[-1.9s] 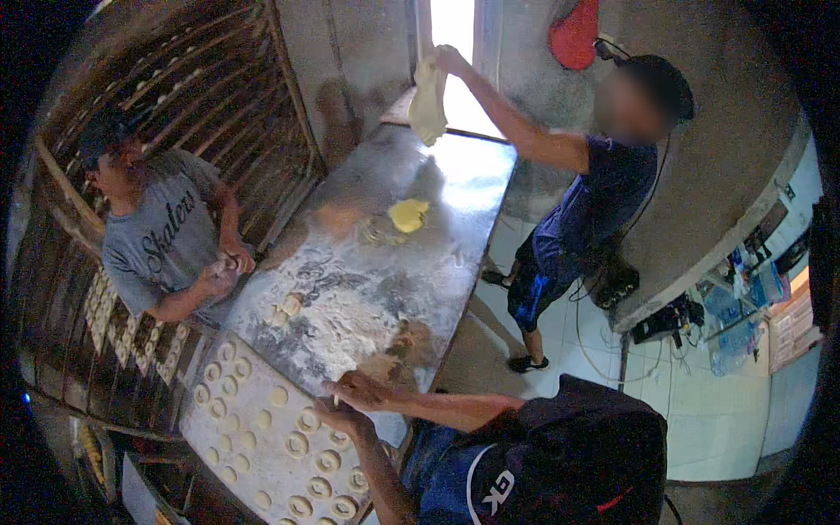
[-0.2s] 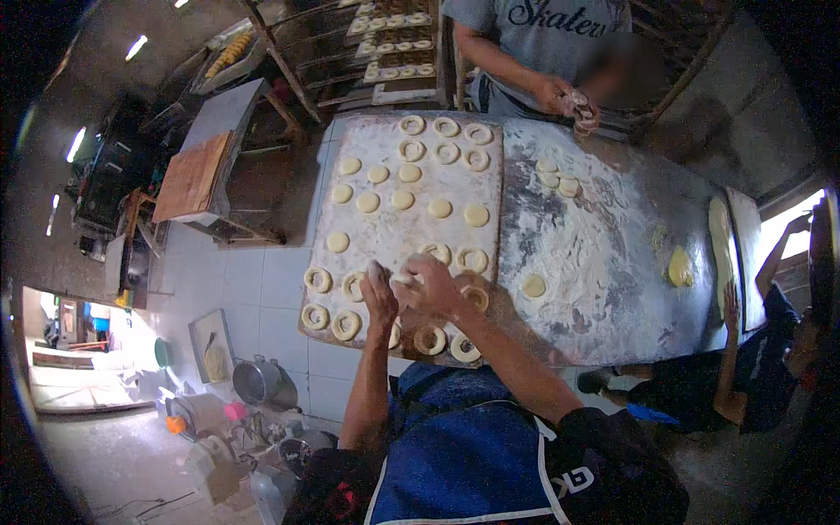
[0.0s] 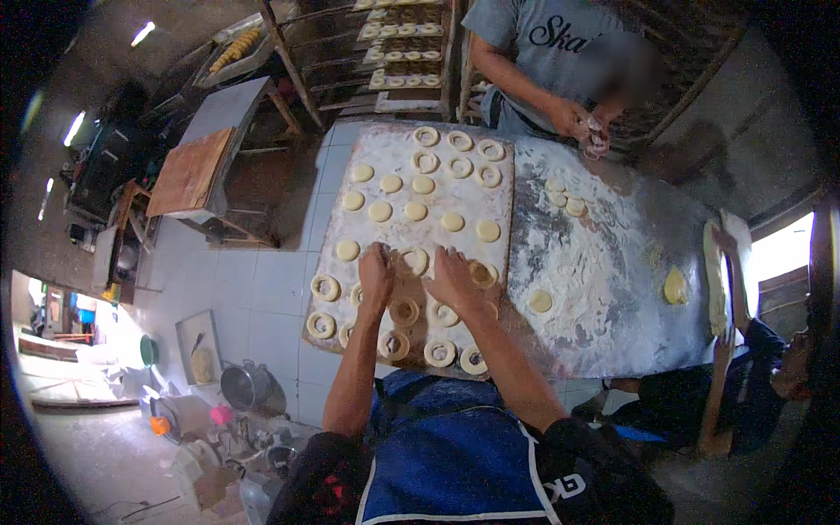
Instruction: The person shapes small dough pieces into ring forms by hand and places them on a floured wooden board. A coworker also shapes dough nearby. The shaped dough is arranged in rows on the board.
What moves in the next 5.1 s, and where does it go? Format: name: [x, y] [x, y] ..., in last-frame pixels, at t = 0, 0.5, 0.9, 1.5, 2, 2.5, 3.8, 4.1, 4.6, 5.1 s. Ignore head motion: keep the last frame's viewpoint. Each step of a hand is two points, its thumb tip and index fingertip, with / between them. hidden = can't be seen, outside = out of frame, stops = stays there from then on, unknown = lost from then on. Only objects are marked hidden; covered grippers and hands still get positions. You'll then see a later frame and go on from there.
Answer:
small pale dough piece: [487, 230] [490, 226] [484, 245] [590, 306] [603, 306] [596, 307] [440, 284] [375, 258] [369, 252] [369, 252]
small pale dough piece: [346, 249] [345, 241] [374, 247] [568, 300] [555, 291] [555, 291] [555, 291] [555, 291] [555, 291] [554, 279]
left hand: [392, 249]/[386, 255] [350, 245]/[343, 238] [380, 249]/[377, 241] [576, 308]/[576, 295] [596, 305]/[595, 301] [590, 308]/[591, 294] [426, 264]/[435, 277] [350, 247]/[359, 260] [363, 247]/[358, 244] [535, 290]/[534, 277]
right hand: [423, 275]/[437, 254] [481, 233]/[493, 217] [483, 251]/[496, 239] [588, 310]/[596, 310] [595, 311]/[612, 298] [604, 294]/[589, 295] [442, 287]/[439, 275] [376, 277]/[385, 254] [512, 307]/[527, 287] [555, 285]/[564, 275]

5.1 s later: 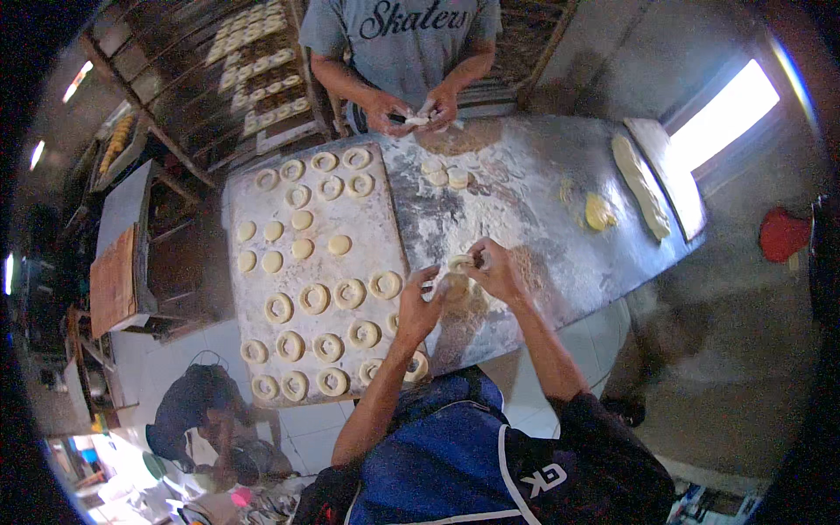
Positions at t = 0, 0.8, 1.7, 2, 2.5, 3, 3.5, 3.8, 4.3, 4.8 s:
small pale dough piece: [459, 264] [491, 268] [459, 289] [427, 294] [363, 312] [276, 336] [254, 316] [259, 316] [249, 317] [249, 317]
left hand: [442, 283]/[437, 271] [490, 279]/[481, 259] [433, 275]/[443, 281] [402, 284]/[412, 289] [328, 299]/[350, 299] [250, 327]/[269, 333] [245, 315]/[241, 311] [256, 319]/[241, 311] [285, 298]/[271, 289] [462, 279]/[457, 272]
right hand: [463, 268]/[469, 255] [502, 274]/[490, 249] [461, 281]/[455, 281] [429, 281]/[432, 293] [363, 296]/[375, 304] [268, 323]/[274, 324] [336, 271]/[337, 247] [420, 269]/[422, 249] [461, 289]/[465, 277] [465, 282]/[477, 260]

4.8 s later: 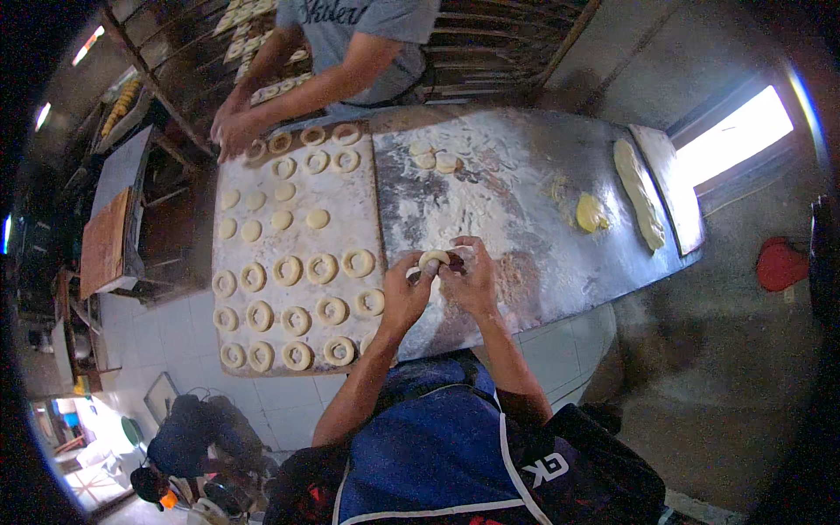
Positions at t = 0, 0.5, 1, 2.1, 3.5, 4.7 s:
small pale dough piece: [434, 260] [469, 266] [470, 271] [401, 279] [358, 215] [356, 222]
small pale dough piece: [318, 218] [318, 218] [318, 218] [318, 218] [318, 218] [461, 260]
small pale dough piece: [281, 219] [281, 219] [281, 219] [281, 219] [281, 219] [430, 256]
left hand: [435, 265]/[432, 257] [456, 258]/[458, 254] [449, 251]/[443, 253] [383, 255]/[396, 271] [343, 218]/[338, 215] [444, 257]/[436, 252]
right hand: [440, 269]/[454, 247] [462, 275]/[472, 242] [479, 237]/[468, 271] [410, 263]/[405, 277] [354, 243]/[357, 221] [461, 271]/[467, 257]

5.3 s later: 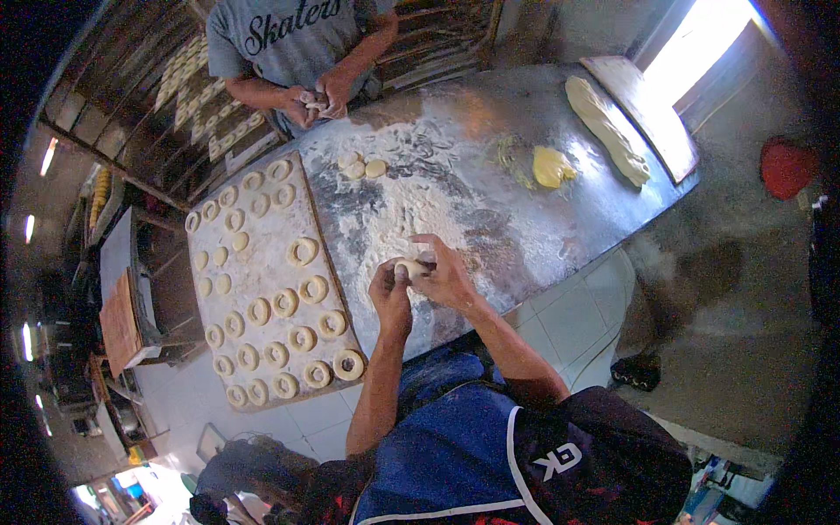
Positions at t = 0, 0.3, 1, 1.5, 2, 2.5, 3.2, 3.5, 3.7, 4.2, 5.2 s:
small pale dough piece: [408, 269] [415, 271] [395, 246] [382, 251] [325, 291] [263, 293] [271, 264] stops
small pale dough piece: hidden hidden hidden [438, 260] [438, 260] [438, 260] [448, 260] [439, 257] [429, 261] [418, 271] [338, 287]
left hand: [404, 267]/[403, 257] [423, 279]/[412, 256] [383, 236]/[387, 228] [387, 241]/[390, 234] [325, 267]/[335, 273] [243, 285]/[260, 289] [282, 255]/[268, 246] [414, 267]/[410, 257] [425, 263]/[426, 256] [415, 280]/[410, 260] [316, 274]/[330, 278]
right hand: [415, 277]/[416, 241] [419, 250]/[415, 254] [385, 253]/[395, 241] [381, 264]/[391, 253] [337, 305]/[339, 290] [271, 301]/[270, 276] [460, 259]/[467, 247] [444, 262]/[455, 249] [435, 269]/[449, 249] [424, 258]/[421, 249] [341, 270]/[355, 288]

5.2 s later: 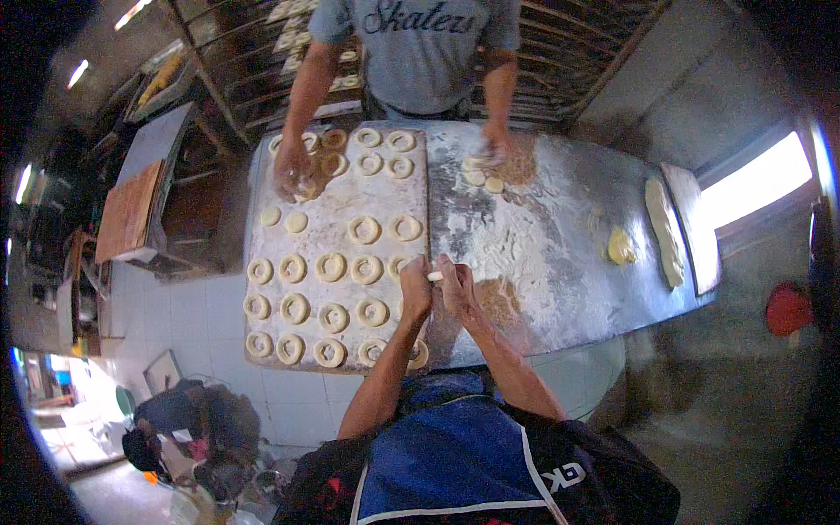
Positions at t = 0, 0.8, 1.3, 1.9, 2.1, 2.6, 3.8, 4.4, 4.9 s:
small pale dough piece: [436, 276] [324, 237] stops
small pale dough piece: [297, 222] [291, 221] [287, 220] [509, 289] [508, 285] [515, 286] [417, 274] [280, 237] [295, 234]
small pale dough piece: [270, 215] [270, 215] [268, 215] [470, 268] [469, 274] [469, 274] [469, 274] [469, 274] hidden
left hand: [412, 255]/[422, 264] [306, 223]/[299, 225] [277, 214]/[268, 213] [487, 282]/[483, 266] [500, 287]/[495, 277] [506, 285]/[506, 273] [400, 253]/[410, 267] [265, 230]/[273, 240] [290, 232]/[282, 226]
right hand: [441, 262]/[442, 283] [345, 240]/[354, 213] [294, 233]/[293, 226] [512, 295]/[521, 285] [511, 294]/[520, 286] [516, 299]/[521, 274] [428, 265]/[426, 260] [286, 247]/[293, 232] [440, 285]/[449, 265]

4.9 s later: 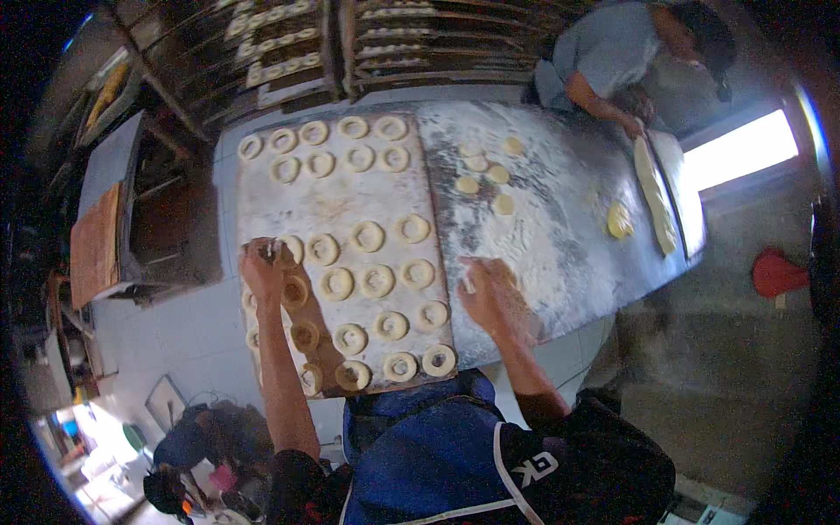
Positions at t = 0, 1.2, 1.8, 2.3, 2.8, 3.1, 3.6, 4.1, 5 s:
small pale dough piece: hidden [510, 280] [462, 264] [397, 276] [256, 273] [257, 262] [250, 265] stops
small pale dough piece: [503, 205] [503, 205] [503, 205] [503, 205] [503, 205] [503, 205] [498, 205] [501, 244] [514, 255]
left hand: [279, 247]/[269, 242] [505, 287]/[495, 268] [448, 254]/[452, 269] [367, 259]/[384, 273] [241, 264]/[250, 272] [239, 253]/[233, 254] [298, 235]/[287, 220] [501, 243]/[499, 238] [501, 244]/[501, 253]
right hand: [455, 285]/[461, 262] [512, 272]/[504, 256] [463, 260]/[459, 252] [399, 260]/[401, 270] [253, 283]/[261, 265] [301, 262]/[303, 225] [498, 205]/[509, 199] [503, 252]/[521, 218] [519, 234]/[510, 225]

